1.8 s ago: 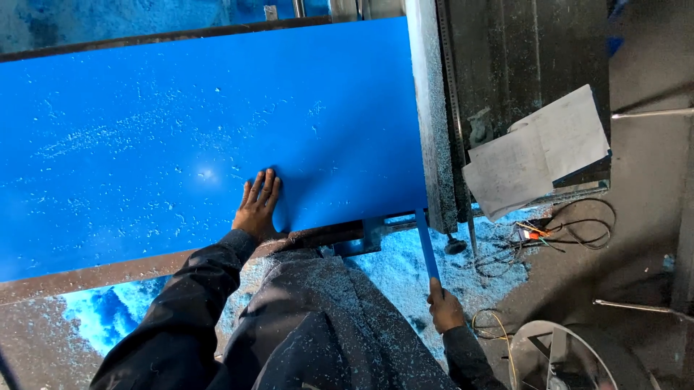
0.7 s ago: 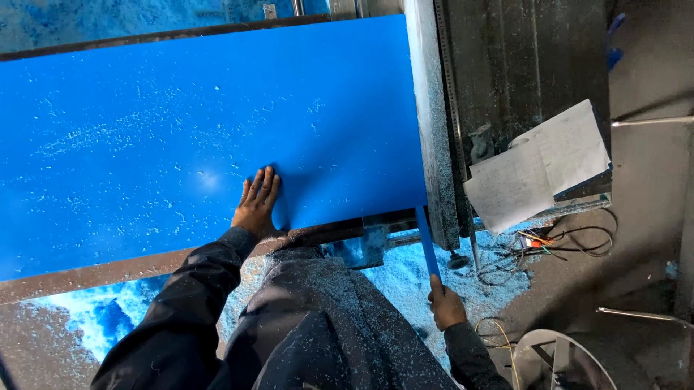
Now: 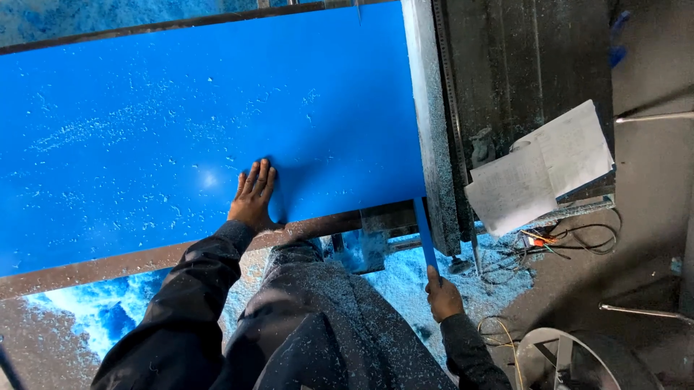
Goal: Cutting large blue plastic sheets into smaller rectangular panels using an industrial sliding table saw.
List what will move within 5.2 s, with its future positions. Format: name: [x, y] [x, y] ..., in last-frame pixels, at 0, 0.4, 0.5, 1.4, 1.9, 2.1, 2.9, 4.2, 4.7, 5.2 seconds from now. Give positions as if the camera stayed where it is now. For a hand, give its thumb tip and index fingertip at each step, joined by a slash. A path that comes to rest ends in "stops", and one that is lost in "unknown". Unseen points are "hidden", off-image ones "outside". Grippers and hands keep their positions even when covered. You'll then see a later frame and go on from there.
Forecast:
large blue plastic sheet: [208, 132] [210, 125] [213, 123] [199, 106] [191, 100] [186, 95] [180, 70] [176, 21] [180, 18] [172, 31]
blue plastic push stick: [426, 236] [425, 230] [425, 230] [421, 216] [421, 205] [420, 199] [416, 172] [412, 129] [411, 73] [429, 102]
metal sliding saw table: [152, 258] [149, 253] [149, 251] [139, 232] [135, 214] [134, 205] [125, 175] [112, 129] [108, 102] [80, 130]
left hand: [286, 228]/[272, 169] [282, 225]/[270, 164] [281, 224]/[271, 162] [275, 210]/[265, 143] [273, 197]/[264, 128] [273, 192]/[263, 122] [267, 165]/[256, 92] [261, 127]/[250, 49] [258, 105]/[245, 20] [251, 128]/[238, 50]
right hand: [431, 270]/[429, 293] [430, 264]/[427, 288] [428, 264]/[426, 288] [424, 248]/[422, 274] [425, 234]/[426, 264] [423, 230]/[420, 259] [417, 202]/[416, 230] [414, 161]/[413, 188] [417, 105]/[415, 138] [431, 139]/[422, 171]

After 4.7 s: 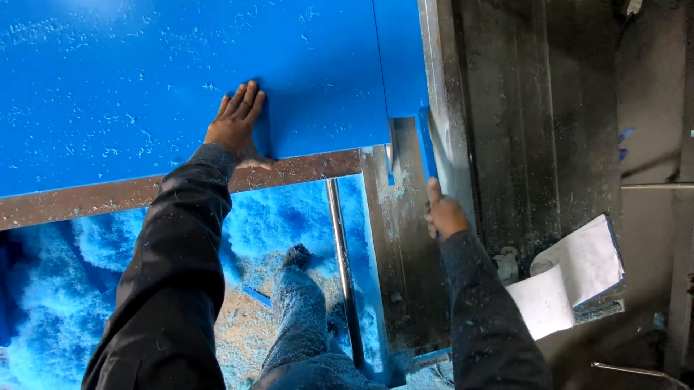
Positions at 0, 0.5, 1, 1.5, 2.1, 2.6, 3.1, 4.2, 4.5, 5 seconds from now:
large blue plastic sheet: [190, 78] [181, 92] [169, 117] [172, 185] [176, 259] [168, 344] [170, 368] [178, 326] [185, 321] [188, 325]
blue plastic push stick: [427, 148] [451, 189] [412, 297] [397, 342] [407, 375] outside hidden [356, 369] [363, 368] [366, 364]
metal sliding saw table: [119, 195] [86, 228] [84, 276] [105, 363] outside outside outside stops
narrow blue plastic panel: [400, 54] [608, 1] [608, 1] [608, 1] [608, 1] [608, 1] hidden hidden hidden hidden
left hand: [270, 173]/[261, 93] [263, 199]/[254, 124] [275, 237]/[265, 167] [294, 299]/[285, 236] [298, 377]/[288, 317] outside outside outside outside outside
right hand: [433, 181]/[429, 210] [455, 231]/[442, 255] [416, 346]/[402, 363] [401, 377]/outside outside outside unknown

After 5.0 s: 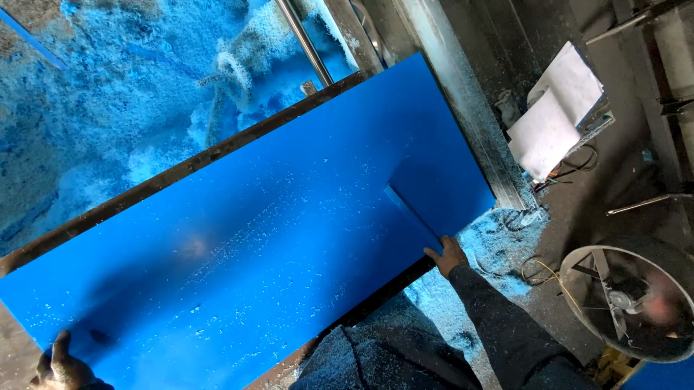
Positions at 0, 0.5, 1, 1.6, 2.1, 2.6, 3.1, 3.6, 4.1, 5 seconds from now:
large blue plastic sheet: [247, 238] [254, 226] [269, 224] [287, 170] [295, 177] [295, 179] [276, 181] [275, 181] [269, 180] [258, 150]
blue plastic push stick: [415, 217] [418, 211] [419, 204] [480, 218] [490, 201] [489, 205] [489, 208] [490, 205] [489, 203] [475, 178]
metal sliding saw table: [284, 372] [284, 372] [284, 372] [284, 372] [284, 372] [284, 372] [278, 315] [279, 309] [275, 306] [255, 279]
left hand: [66, 333]/[51, 334] [71, 333]/[63, 325] [109, 303]/[54, 334] [381, 237]/[363, 197] [375, 231]/[350, 181] [378, 237]/[354, 189] [381, 242]/[356, 191] [381, 238]/[355, 188] [380, 233]/[352, 186] [359, 213]/[333, 161]
right hand: [424, 250]/[442, 235] [427, 244]/[442, 232] [429, 241]/[447, 228] [496, 244]/[491, 260] [512, 226]/[508, 245] [510, 232]/[509, 250] [511, 234]/[510, 254] [512, 232]/[512, 252] [509, 230]/[511, 249] [493, 202]/[496, 223]

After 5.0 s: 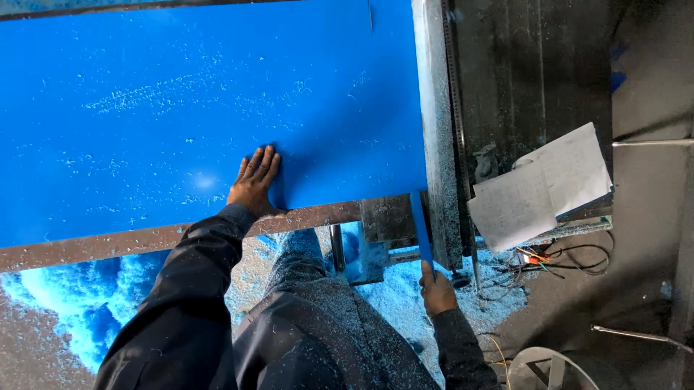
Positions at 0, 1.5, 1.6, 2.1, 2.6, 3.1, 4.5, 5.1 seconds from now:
large blue plastic sheet: [211, 115] [232, 71] [230, 67] [220, 57] [220, 44] [220, 23] outside [200, 23]
blue plastic push stick: [422, 231] [417, 180] [416, 177] [417, 161] [412, 145] [412, 120] [468, 193] [388, 224]
metal sliding saw table: [141, 239] [143, 174] [142, 171] [139, 151] [130, 132] [128, 105] [108, 76] [128, 130]
left hand: [286, 217]/[277, 156] [275, 169]/[269, 99] [273, 165]/[268, 95] [276, 150]/[265, 78] [267, 135]/[258, 61] [265, 111]/[254, 33] [255, 84]/[238, 11] [274, 127]/[259, 65]
right hand: [425, 263]/[423, 285] [418, 216]/[417, 239] [418, 211]/[418, 235] [419, 193]/[418, 219] [414, 177]/[413, 204] [414, 153]/[413, 180] [468, 235]/[451, 256] [395, 260]/[388, 278]

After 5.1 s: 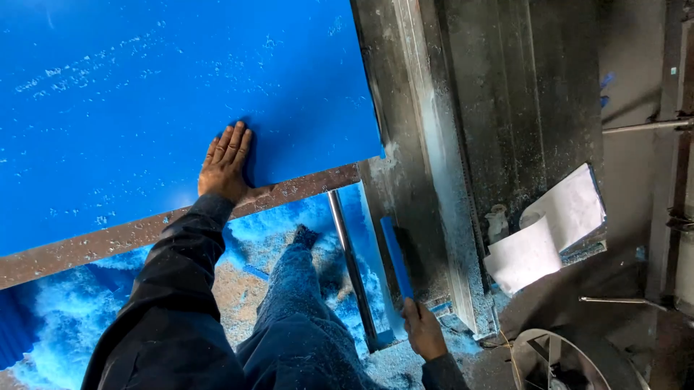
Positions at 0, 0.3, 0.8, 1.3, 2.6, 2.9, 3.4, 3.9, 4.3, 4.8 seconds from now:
large blue plastic sheet: [179, 100] [180, 130] [192, 163] [198, 208] [170, 248] [174, 231] [189, 227] [199, 226] [202, 225] [214, 224]
blue plastic push stick: [397, 262] [394, 251] [399, 266] [402, 289] [334, 342] [241, 312] [262, 290] [288, 281] [304, 277] [307, 288]
metal sliding saw table: [125, 237] [138, 268] [151, 300] [169, 338] [224, 129] stops
left hand: [271, 189]/[248, 130] [284, 220]/[262, 164] [285, 250]/[264, 196] [300, 289]/[280, 237] [132, 214]/[93, 186] [163, 177]/[129, 159] [174, 179]/[141, 154] [191, 170]/[161, 150] [202, 163]/[168, 140] [83, 244]/[42, 241]
right hand: [410, 301]/[404, 317] [401, 287]/[398, 298] [408, 300]/[406, 317] [414, 327]/[411, 342] [350, 370]/[360, 359] [269, 340]/[276, 316] [273, 329]/[270, 313] [278, 323]/[280, 313] [289, 318]/[294, 308] [310, 325]/[318, 316]

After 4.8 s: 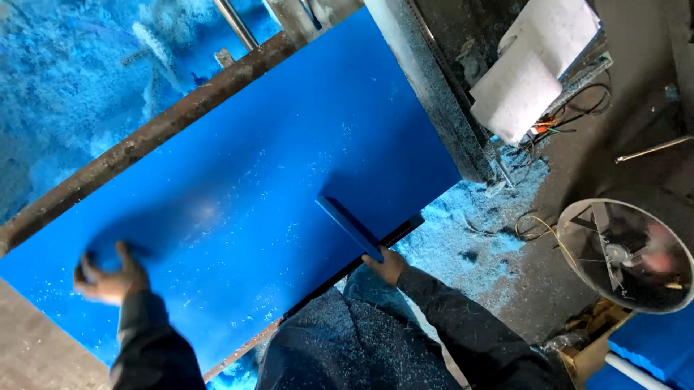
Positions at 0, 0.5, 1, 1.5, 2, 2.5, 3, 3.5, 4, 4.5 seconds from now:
large blue plastic sheet: [239, 195] [246, 185] [249, 176] [237, 180] [243, 182] [245, 189] [236, 195] [230, 193] [229, 192] [219, 179]
blue plastic push stick: [350, 229] [403, 234] [452, 226] [459, 181] [458, 179] [457, 194] [462, 198] [463, 197] [462, 194] [454, 183]
metal sliding saw table: [217, 91] [217, 91] [217, 91] [217, 91] [217, 91] [217, 91] [239, 326] [238, 322] [237, 317] [228, 308]
left hand: [127, 244]/[91, 252] [88, 308]/[80, 317] [334, 255]/[310, 224] [344, 221]/[328, 181] [340, 224]/[306, 181] [343, 236]/[309, 192] [349, 244]/[315, 199] [347, 240]/[313, 197] [343, 236]/[311, 193] [336, 227]/[303, 183]
right hand: [365, 260]/[371, 252] [408, 270]/[417, 278] [467, 250]/[459, 264] [481, 210]/[482, 228] [480, 208]/[483, 228] [478, 226]/[482, 246] [483, 229]/[488, 250] [484, 229]/[489, 249] [481, 224]/[487, 246] [476, 215]/[480, 237]

